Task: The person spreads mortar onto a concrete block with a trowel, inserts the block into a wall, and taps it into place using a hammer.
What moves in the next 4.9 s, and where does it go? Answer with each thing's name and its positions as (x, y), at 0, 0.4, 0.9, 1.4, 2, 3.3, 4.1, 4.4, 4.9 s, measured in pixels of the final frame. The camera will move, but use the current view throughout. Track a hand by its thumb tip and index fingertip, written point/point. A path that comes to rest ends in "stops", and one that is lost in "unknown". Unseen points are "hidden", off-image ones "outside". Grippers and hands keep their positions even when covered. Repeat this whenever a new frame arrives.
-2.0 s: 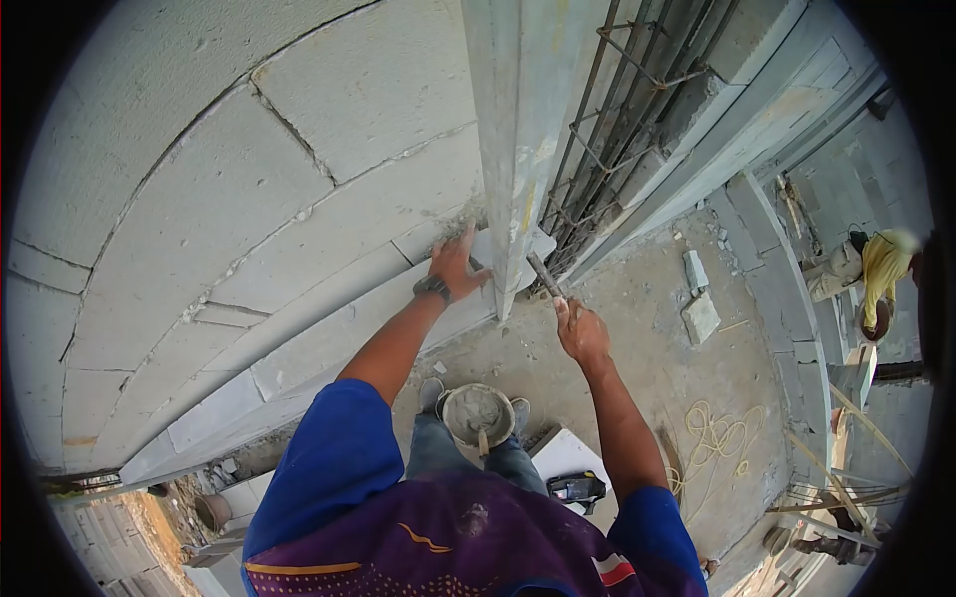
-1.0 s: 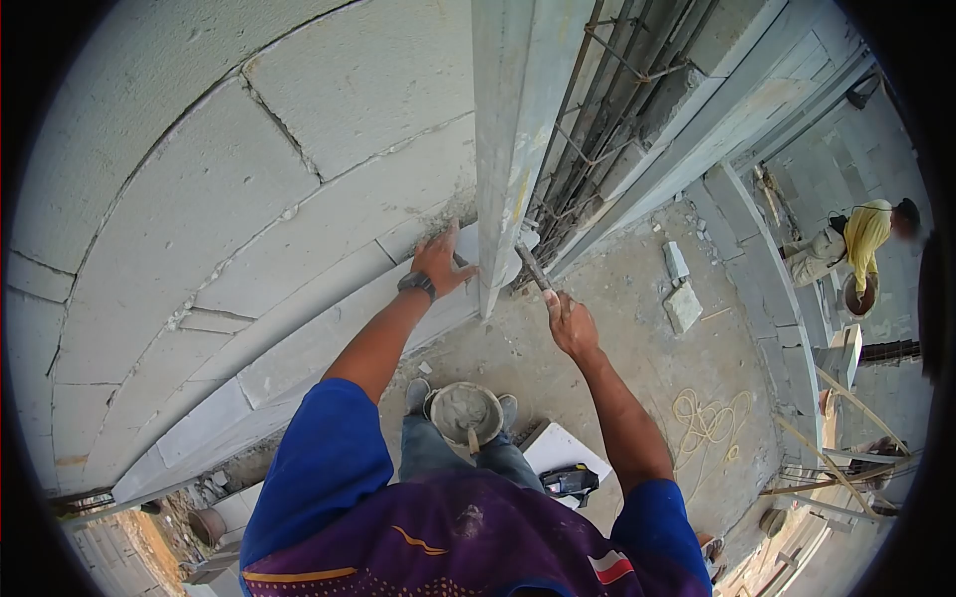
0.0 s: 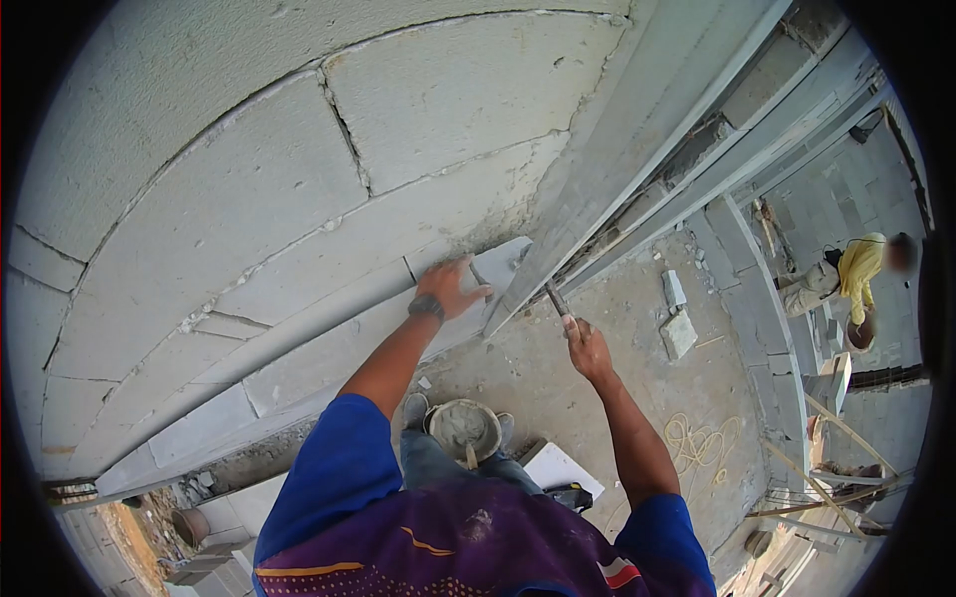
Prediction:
claw hammer: (559, 301) (550, 299) (552, 294) (577, 330) (520, 528) (470, 533) (468, 309) (481, 301) (465, 350)
left hand: (489, 292)/(467, 254) (491, 285)/(466, 257) (490, 285)/(467, 260) (489, 285)/(466, 259) (385, 327)/(381, 304) (449, 301)/(450, 273) (480, 274)/(477, 256) stops
right hand: (569, 321)/(571, 333) (566, 321)/(576, 332) (566, 318)/(579, 322) (579, 366)/(576, 379) (513, 529)/(505, 544) (458, 544)/(456, 557) (447, 346)/(468, 346) (460, 331)/(474, 335) (445, 388)/(458, 397)

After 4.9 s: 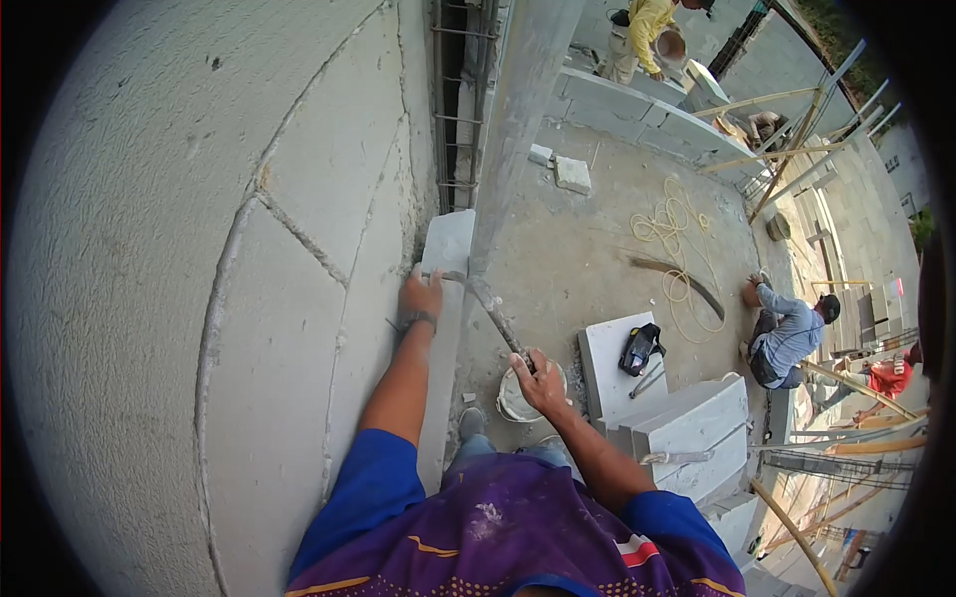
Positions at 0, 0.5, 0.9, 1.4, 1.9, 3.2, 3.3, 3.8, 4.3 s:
claw hammer: (496, 321) (674, 421) (735, 432) (722, 418) hidden hidden hidden hidden hidden
left hand: (437, 271)/(418, 267) (444, 270)/(416, 259) (478, 308)/(457, 287) (477, 332)/(467, 309) (461, 332)/(455, 316) (463, 315)/(458, 311) (463, 313)/(458, 309) (459, 301)/(451, 295) (466, 349)/(437, 339)
right hand: (514, 359)/(525, 355) (654, 444)/(651, 450) (712, 442)/(710, 446) (626, 392)/(632, 388) (492, 292)/(501, 264) (472, 261)/(480, 228) (472, 256)/(481, 224) (476, 235)/(492, 210) (478, 235)/(498, 212)

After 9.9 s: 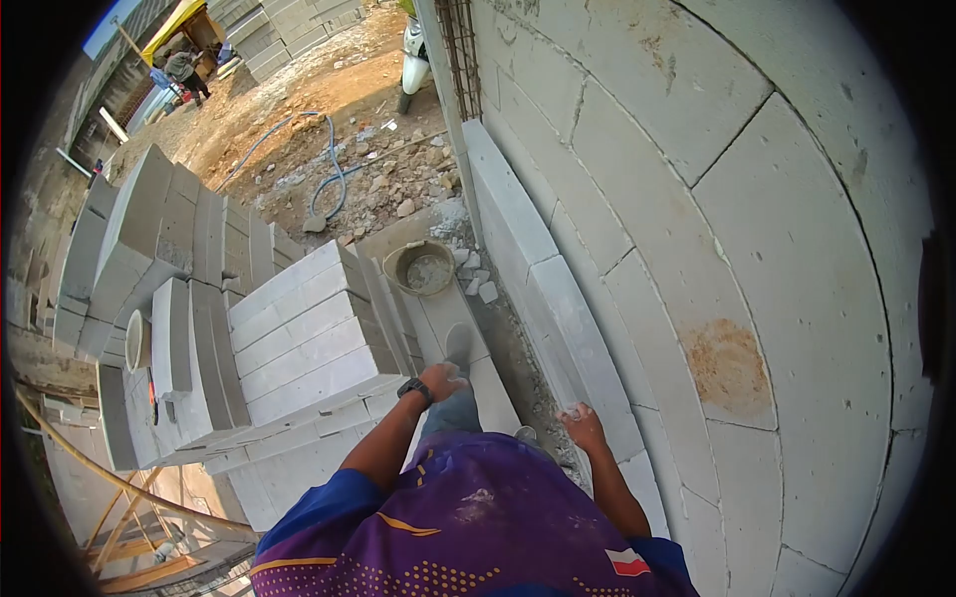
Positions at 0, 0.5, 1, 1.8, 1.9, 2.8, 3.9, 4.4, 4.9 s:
left hand: (464, 383)/(453, 367) (420, 244)/(422, 240) (482, 277)/(485, 270) (542, 460)/(556, 448) (547, 484)/(562, 474) (587, 568)/(602, 558) outside stops
right hand: (559, 415)/(572, 409) (539, 355)/(553, 368) (464, 471)/(455, 474) (403, 538)/(398, 534) (389, 530)/(385, 525) outside (553, 593)/(547, 592) (555, 596)/(552, 596) (537, 586)/(533, 588)

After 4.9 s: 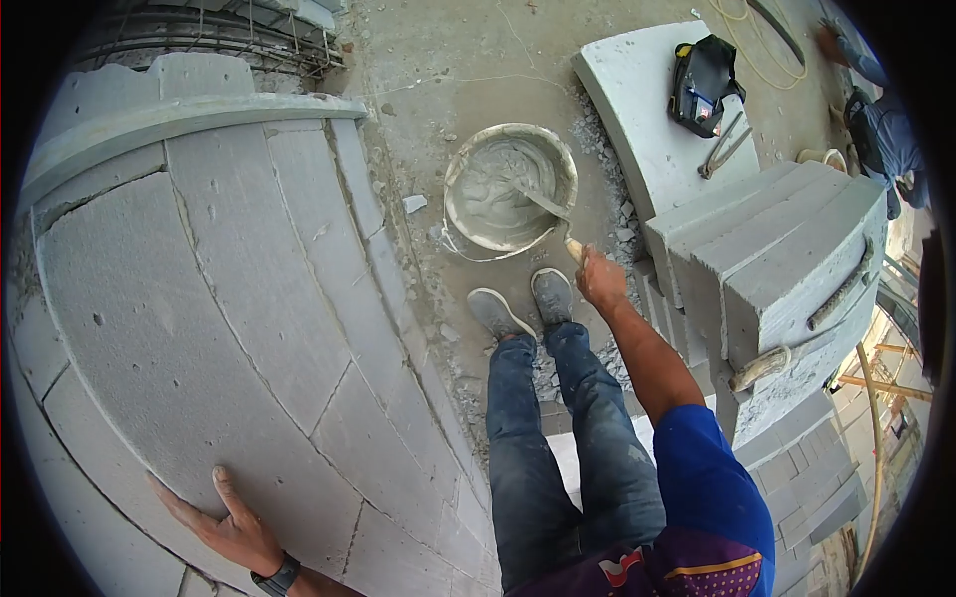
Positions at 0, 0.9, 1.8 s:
wooden-handled trowel: (550, 209) (620, 258) (626, 277)
left hand: (213, 471)/(157, 478) (215, 469)/(156, 482) (233, 523)/(161, 516)
right hand: (581, 270)/(589, 252) (626, 314)/(638, 303) (605, 361)/(627, 344)

